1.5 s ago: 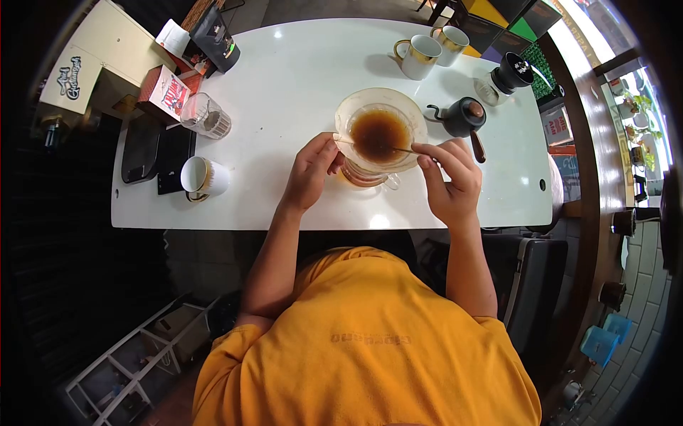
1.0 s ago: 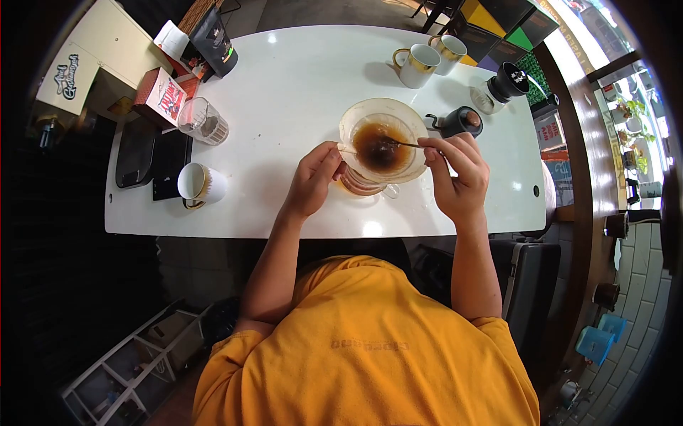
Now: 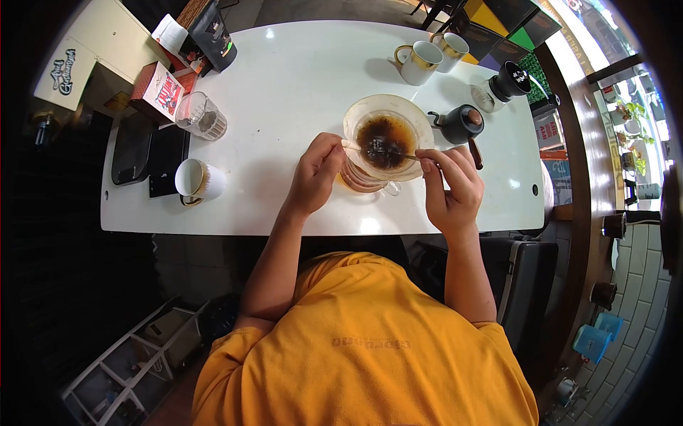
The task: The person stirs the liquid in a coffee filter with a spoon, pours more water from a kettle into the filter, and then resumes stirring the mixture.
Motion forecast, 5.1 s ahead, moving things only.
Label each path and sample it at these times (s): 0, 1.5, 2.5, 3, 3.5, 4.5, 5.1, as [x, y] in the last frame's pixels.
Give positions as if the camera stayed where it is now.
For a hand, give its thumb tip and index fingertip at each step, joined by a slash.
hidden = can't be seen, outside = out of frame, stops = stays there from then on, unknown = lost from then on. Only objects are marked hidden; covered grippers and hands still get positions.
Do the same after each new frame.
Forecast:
small metal spoon: [406, 155] [410, 163] [413, 149] [411, 158] [415, 140] [424, 129] [403, 159]
right hand: [424, 159]/[422, 153] [432, 167]/[430, 156] [432, 155]/[431, 146] [429, 162]/[425, 152] [439, 154]/[438, 142] [439, 159]/[444, 145] [419, 179]/[421, 164]

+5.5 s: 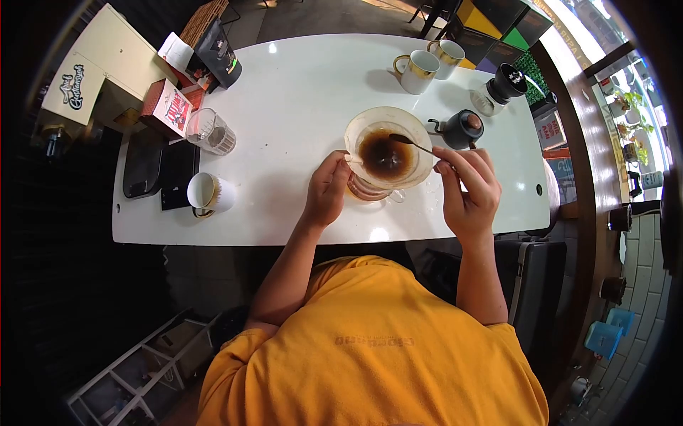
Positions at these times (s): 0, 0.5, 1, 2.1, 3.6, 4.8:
small metal spoon: [419, 147] [408, 162] [406, 165] [406, 170] [403, 162] [406, 164]
right hand: [439, 163]/[438, 150] [429, 174]/[427, 165] [421, 174]/[420, 165] [422, 181]/[419, 170] [422, 172]/[418, 162] [425, 172]/[421, 163]

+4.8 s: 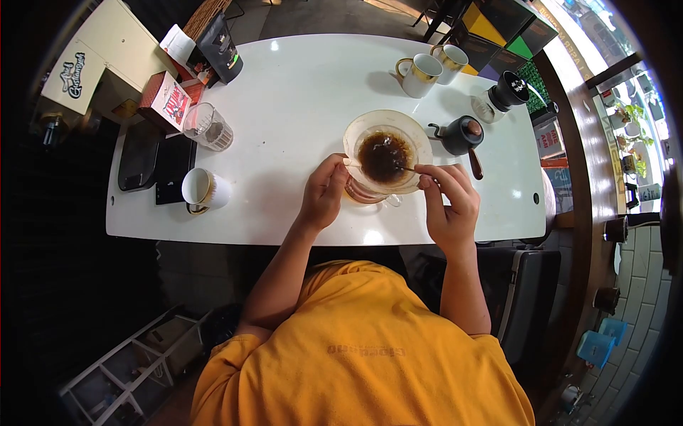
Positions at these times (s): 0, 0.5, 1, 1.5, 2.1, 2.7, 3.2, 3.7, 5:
small metal spoon: [406, 168] [408, 174] [426, 149] [420, 153] [409, 173] [418, 154] [409, 176] [413, 157] [416, 160]
right hand: [424, 177]/[421, 167] [425, 181]/[424, 172] [447, 163]/[449, 151] [439, 160]/[438, 150] [427, 174]/[427, 167] [436, 165]/[437, 155] [423, 185]/[424, 174] [431, 170]/[431, 160] [432, 164]/[429, 155]

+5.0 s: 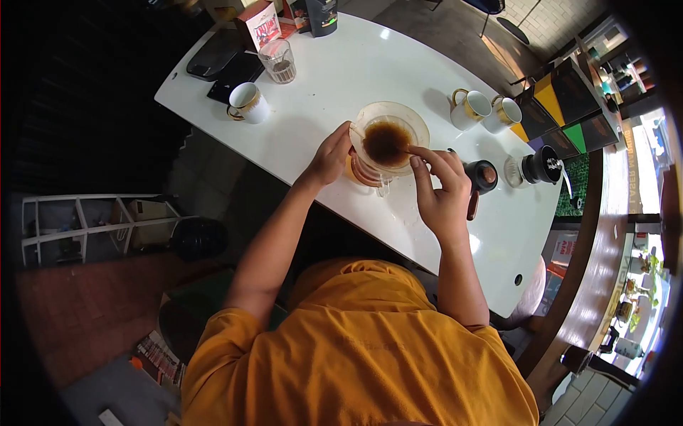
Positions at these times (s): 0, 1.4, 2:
small metal spoon: [402, 150] [386, 158] [408, 152]
right hand: [415, 161]/[415, 151] [396, 166]/[404, 153] [417, 161]/[423, 149]

